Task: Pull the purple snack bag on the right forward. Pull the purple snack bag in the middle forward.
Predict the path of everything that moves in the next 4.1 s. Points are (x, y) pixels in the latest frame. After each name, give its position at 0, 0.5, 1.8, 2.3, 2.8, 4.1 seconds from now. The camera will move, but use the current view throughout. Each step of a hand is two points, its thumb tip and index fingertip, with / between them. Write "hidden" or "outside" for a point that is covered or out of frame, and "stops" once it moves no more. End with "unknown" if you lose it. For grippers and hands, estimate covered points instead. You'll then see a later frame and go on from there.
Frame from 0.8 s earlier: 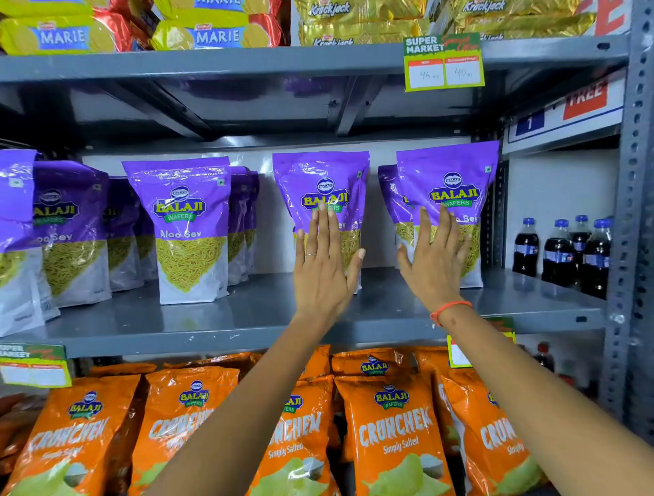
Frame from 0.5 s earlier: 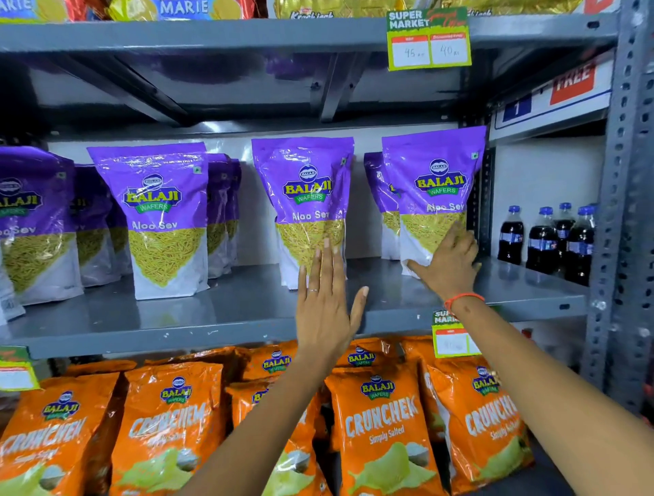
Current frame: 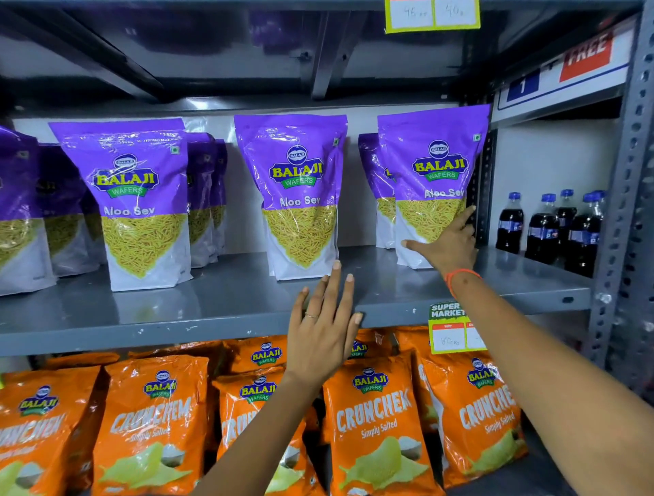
purple Balaji Aloo Sev bag: (431, 186) (439, 186) (478, 182) (481, 189) stops
purple Balaji Aloo Sev bag: (296, 195) (296, 195) (296, 195) (296, 195) (293, 196) (284, 188)
left hand: (355, 307)/(344, 273) (356, 309)/(344, 278) (356, 309)/(341, 281) (276, 314)/(265, 283) (214, 317)/(205, 288) (207, 313)/(195, 284)
right hand: (401, 242)/(475, 208) (411, 243)/(488, 203) (442, 249)/(526, 215) (317, 269)/(349, 231) (263, 251)/(343, 219) (249, 266)/(349, 215)

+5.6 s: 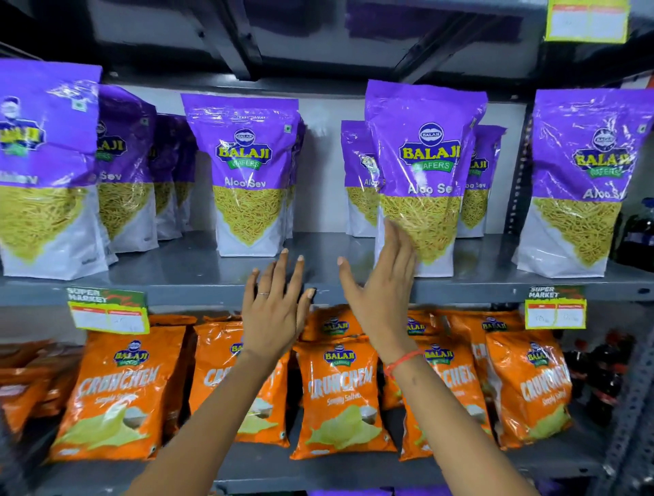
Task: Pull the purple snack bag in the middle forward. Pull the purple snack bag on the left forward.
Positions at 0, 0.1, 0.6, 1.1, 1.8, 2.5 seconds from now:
left hand: (306, 285)/(293, 258) (280, 283)/(268, 259) (180, 284)/(171, 254) (179, 285)/(171, 254) (176, 285)/(172, 256) (176, 284)/(174, 260)
right hand: (344, 253)/(389, 221) (319, 253)/(361, 221) (211, 226)/(284, 201) (215, 218)/(288, 190) (202, 222)/(285, 190) (191, 231)/(288, 193)

